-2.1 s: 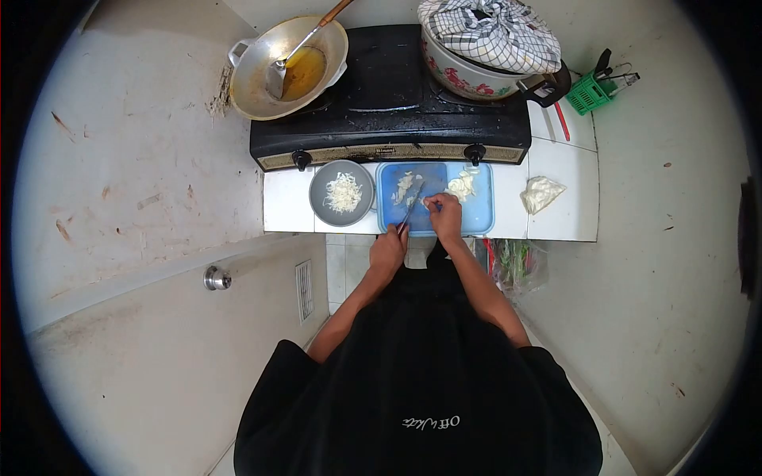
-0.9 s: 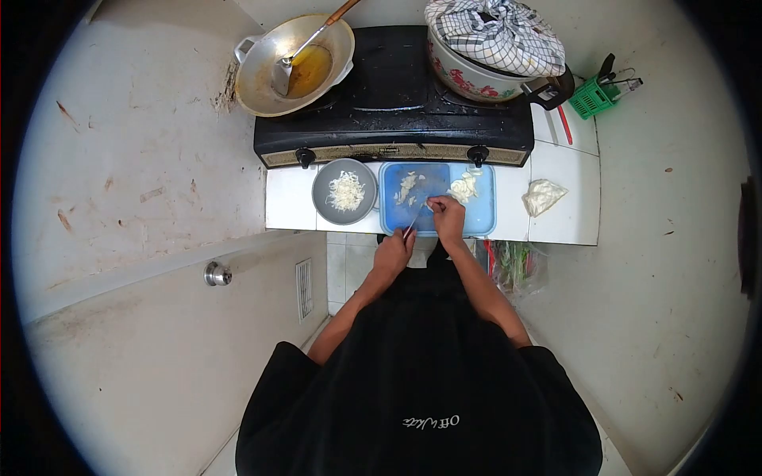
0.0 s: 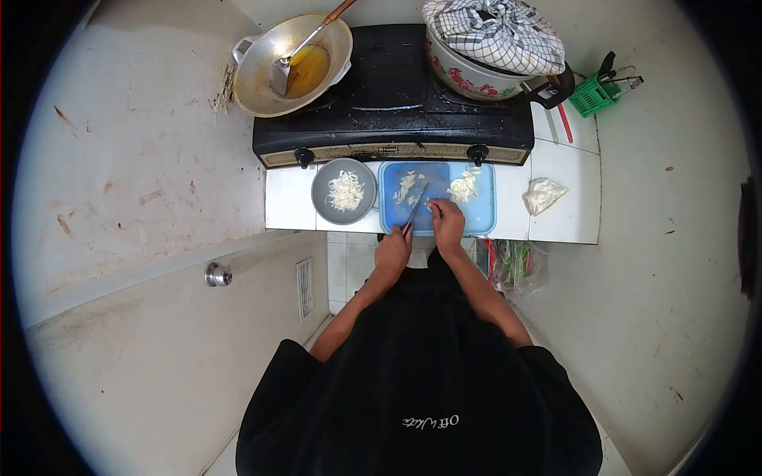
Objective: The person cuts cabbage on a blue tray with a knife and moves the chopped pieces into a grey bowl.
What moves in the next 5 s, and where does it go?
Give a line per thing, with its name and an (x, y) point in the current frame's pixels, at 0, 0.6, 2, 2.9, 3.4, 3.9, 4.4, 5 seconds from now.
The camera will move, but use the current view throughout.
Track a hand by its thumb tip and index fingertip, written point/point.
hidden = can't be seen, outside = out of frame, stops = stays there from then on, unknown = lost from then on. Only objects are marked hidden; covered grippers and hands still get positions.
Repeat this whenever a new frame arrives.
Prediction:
right hand: (433, 205)/(432, 201) (429, 215)/(431, 205) stops

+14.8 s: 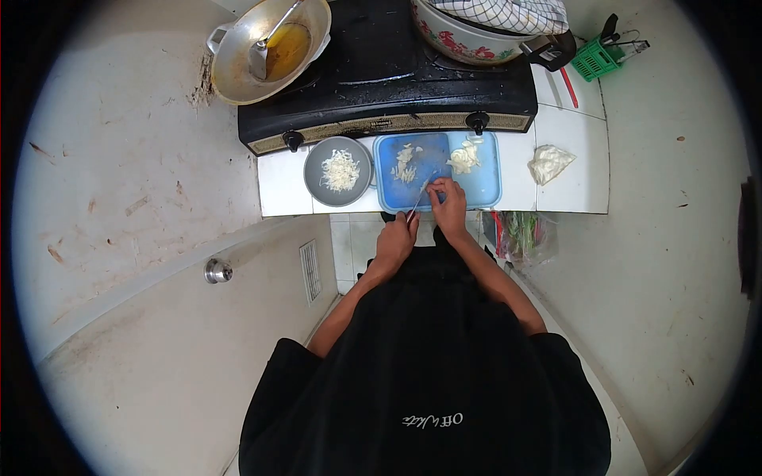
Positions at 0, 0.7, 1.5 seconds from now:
small kitchen knife: (419, 199) (416, 183) (414, 204)

